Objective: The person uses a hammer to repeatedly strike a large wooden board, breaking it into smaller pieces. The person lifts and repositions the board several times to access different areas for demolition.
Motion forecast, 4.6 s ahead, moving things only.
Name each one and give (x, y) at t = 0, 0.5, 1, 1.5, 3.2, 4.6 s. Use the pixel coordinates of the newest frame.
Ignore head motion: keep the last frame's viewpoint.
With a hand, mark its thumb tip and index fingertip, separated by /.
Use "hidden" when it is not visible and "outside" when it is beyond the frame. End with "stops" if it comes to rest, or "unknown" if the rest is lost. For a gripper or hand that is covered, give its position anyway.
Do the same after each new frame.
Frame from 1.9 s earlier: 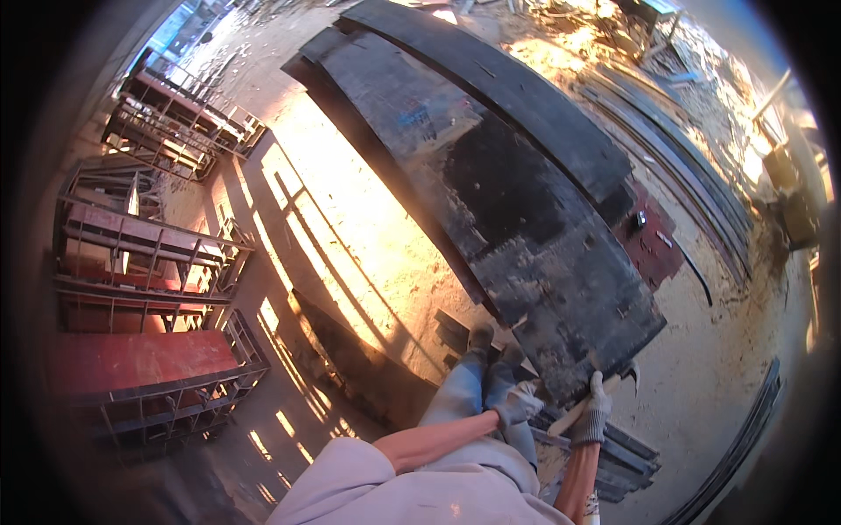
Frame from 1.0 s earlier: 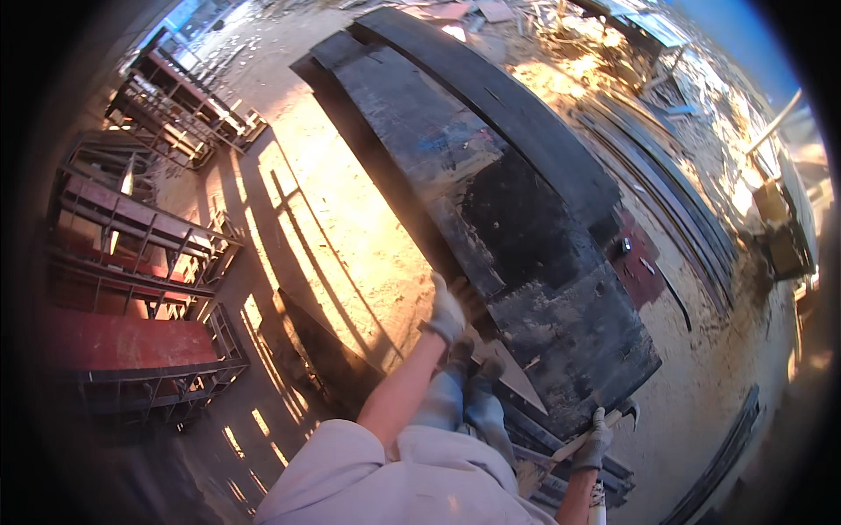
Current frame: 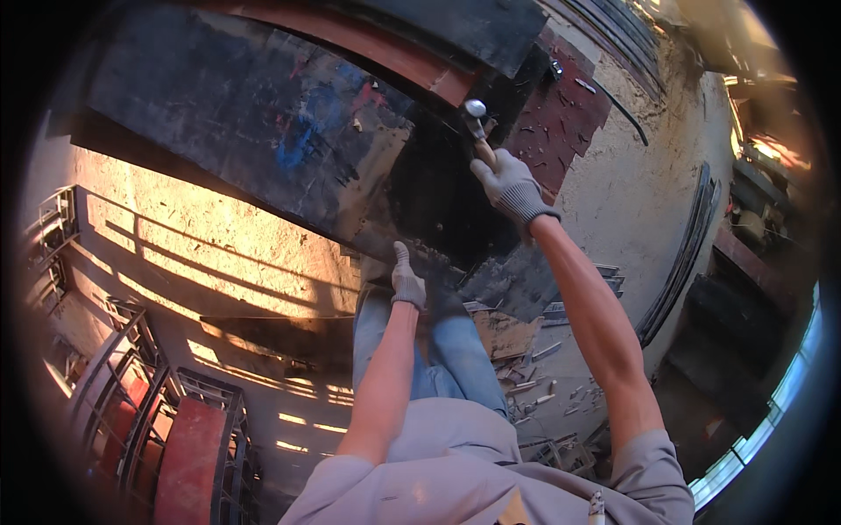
claw hammer with wooden handle: (484, 147) (492, 190) (528, 174) (532, 143) (519, 192) (501, 142)
long dark wooden board with blue paint marks: (328, 138) (334, 151) (333, 153) (334, 157) (332, 160) (478, 24)
left hand: (391, 242)/(408, 254) (401, 245)/(409, 270) (395, 241)/(411, 257) (398, 244)/(416, 265) (422, 260)/(422, 289) (388, 101)/(397, 65)
right hand: (474, 162)/(490, 165) (482, 187)/(491, 189) (522, 183)/(527, 193) (519, 158)/(528, 166) (524, 193)/(518, 206) (510, 136)/(489, 131)

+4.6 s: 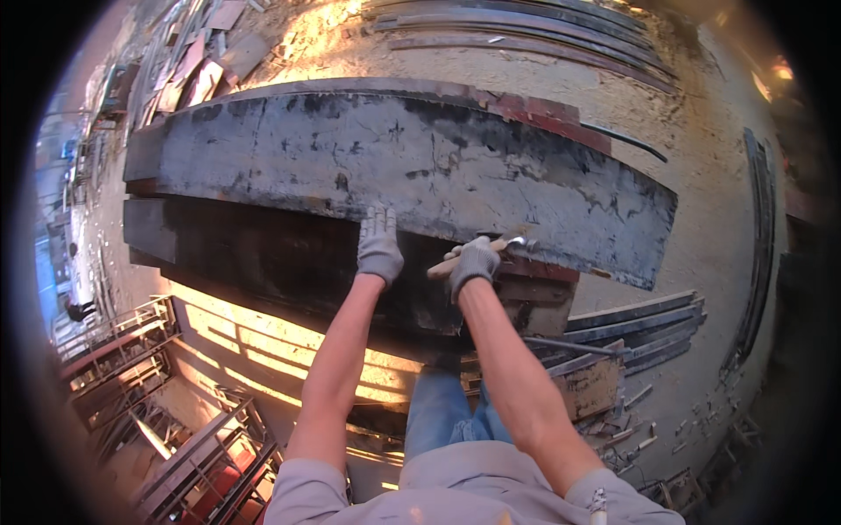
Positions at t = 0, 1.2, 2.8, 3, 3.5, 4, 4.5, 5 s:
claw hammer with wooden handle: (488, 249) (580, 101) (199, 234) (212, 202) (210, 187) (200, 193) (208, 194) (187, 196)
long dark wooden board with blue paint marks: (420, 160) (386, 160) (185, 203) (185, 203) (206, 159) (206, 163) (208, 161) (213, 163)
left hand: (391, 242)/(388, 209) (491, 248)/(461, 223) (215, 286)/(211, 281) (195, 230)/(184, 226) (206, 154)/(191, 147) stops
right hand: (495, 240)/(474, 244) (570, 108)/(578, 114) (177, 202)/(196, 215) (187, 165)/(202, 176) (190, 168)/(204, 171) (192, 163)/(200, 174) (191, 181)/(205, 182) (184, 183)/(188, 188)

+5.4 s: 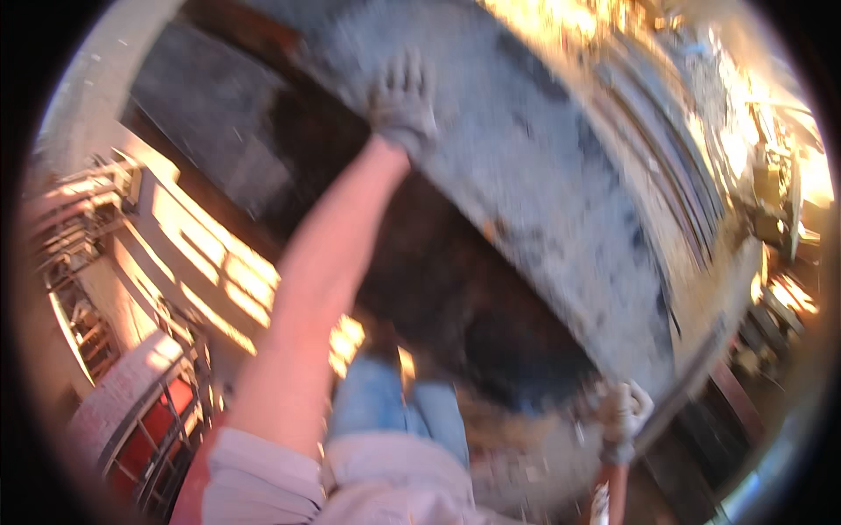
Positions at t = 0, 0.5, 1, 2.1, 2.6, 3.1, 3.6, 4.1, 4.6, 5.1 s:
claw hammer with wooden handle: (607, 409) hidden hidden (531, 410) (483, 405) (447, 371) (423, 380) (433, 404) (457, 421) (460, 420)
long dark wooden board with blue paint marks: (526, 157) (514, 157) (527, 146) (492, 354) (497, 361) (446, 324) (443, 307) (433, 303) (458, 337) (454, 336)
left hand: (453, 106)/(430, 60) (506, 220)/(490, 168) (503, 215)/(490, 164) (335, 261)/(347, 262) (328, 261)/(347, 262) (395, 327)/(406, 332) (405, 331)/(419, 334) (403, 329)/(423, 334) (395, 340)/(420, 340) (397, 345)/(416, 344)
right hand: (614, 380)/(608, 387) (633, 190)/(633, 195) (627, 192)/(630, 201) (567, 418)/(566, 408) (474, 421)/(480, 417) (440, 381)/(426, 389) (408, 387)/(411, 388) (422, 414)/(427, 412) (440, 432)/(451, 427) (444, 425)/(449, 427)

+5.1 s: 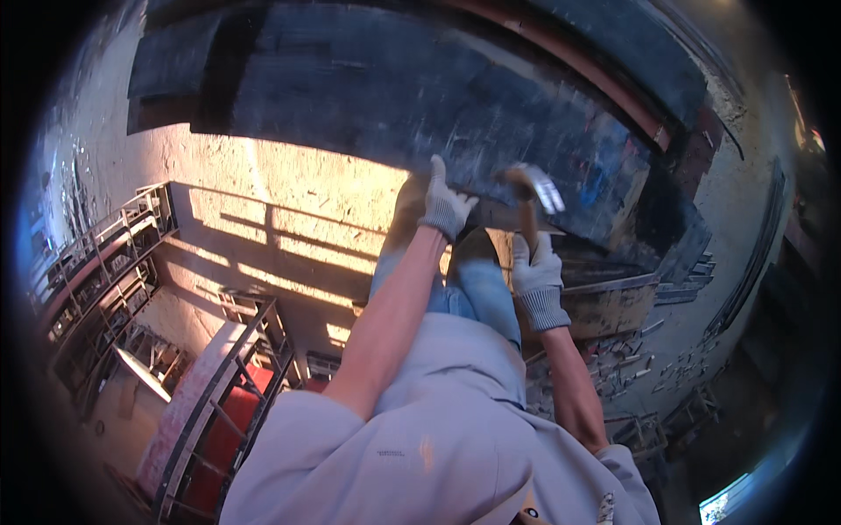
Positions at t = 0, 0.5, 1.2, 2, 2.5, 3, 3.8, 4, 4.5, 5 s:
claw hammer with wooden handle: (528, 220) (516, 202) (507, 233) (540, 223) (545, 212) (539, 217) (578, 222) (619, 177) (605, 131) (592, 150)
long dark wooden board with blue paint marks: (480, 118) (477, 114) (475, 115) (517, 141) (522, 138) (486, 130) (506, 127) (490, 121) (501, 135) (503, 129)
left hand: (429, 158)/(459, 175) (427, 158)/(456, 178) (428, 166)/(457, 177) (461, 205)/(460, 190) (445, 197)/(439, 203) (457, 208)/(452, 211) (448, 169)/(445, 171) (451, 166)/(445, 181) (471, 157)/(482, 174) (469, 161)/(472, 183)
right hand: (510, 230)/(520, 240) (509, 216)/(522, 221) (496, 241)/(509, 235) (520, 220)/(515, 221) (522, 199)/(522, 209) (516, 202)/(516, 208) (560, 225)/(561, 236) (604, 181)/(600, 193) (595, 135)/(599, 149) (584, 153)/(588, 163)

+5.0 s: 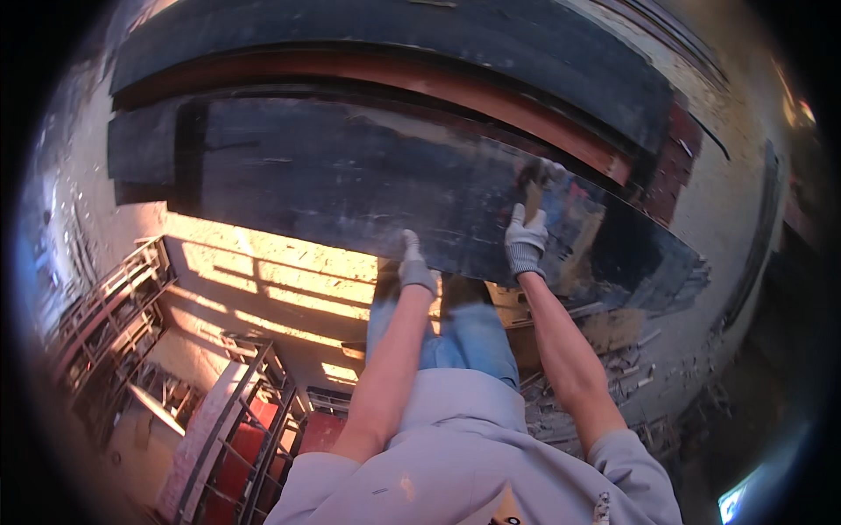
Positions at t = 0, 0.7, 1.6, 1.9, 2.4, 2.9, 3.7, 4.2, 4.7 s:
claw hammer with wooden handle: (532, 199) (587, 207) (579, 182) (572, 192) (566, 202) (641, 219) (564, 247) (537, 162) (558, 172)
long dark wooden board with blue paint marks: (440, 188) (447, 193) (446, 197) (441, 200) (440, 201) (453, 198) (518, 79) (540, 66) (541, 63)
left hand: (405, 230)/(417, 244) (410, 245)/(426, 243) (429, 259)/(432, 261) (434, 267)/(436, 270) (444, 277)/(444, 283) (446, 272)/(449, 288) (546, 24)/(541, 50) outside/(594, 4) outside/(592, 5)
right hand: (522, 205)/(530, 213) (573, 208)/(581, 209) (568, 185)/(575, 195) (558, 201)/(563, 207) (562, 197)/(572, 199) (630, 223)/(615, 235) (557, 255)/(556, 265) (538, 140)/(529, 176) (555, 160)/(555, 192)

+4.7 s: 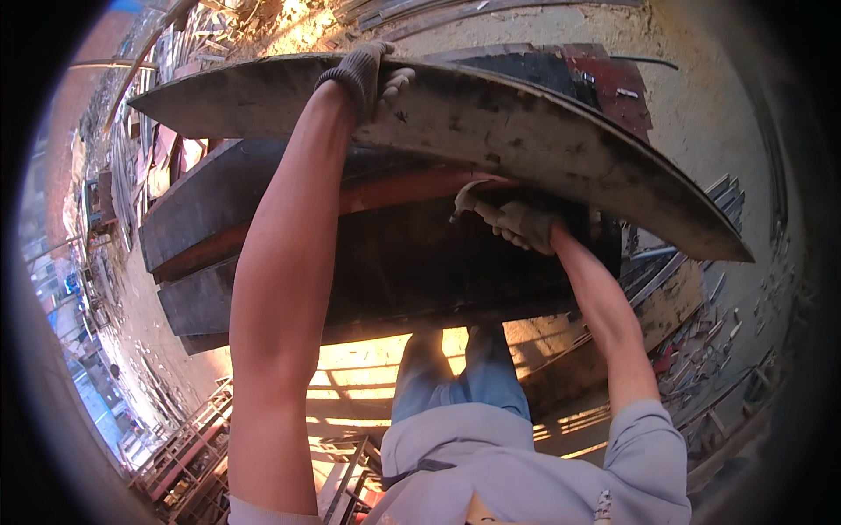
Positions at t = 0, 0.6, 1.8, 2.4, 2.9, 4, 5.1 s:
claw hammer with wooden handle: (489, 214) (431, 213) (511, 375) (250, 313) (221, 258) (200, 313) (228, 338)
long dark wooden board with blue paint marks: (453, 115) (448, 124) (394, 212) (394, 212) (394, 212) (380, 226) (368, 243)
left hand: (388, 47)/(408, 71) (393, 53)/(417, 71) (348, 336)/(352, 342) (252, 353)/(267, 346) (219, 283)/(238, 278) (217, 286)/(235, 281) (219, 306)/(234, 298)
right hand: (477, 207)/(499, 230) (420, 201)/(418, 225) (514, 368)/(502, 380) (245, 316)/(255, 321) (218, 265)/(230, 271) (199, 323)/(210, 325) (230, 348)/(233, 341)

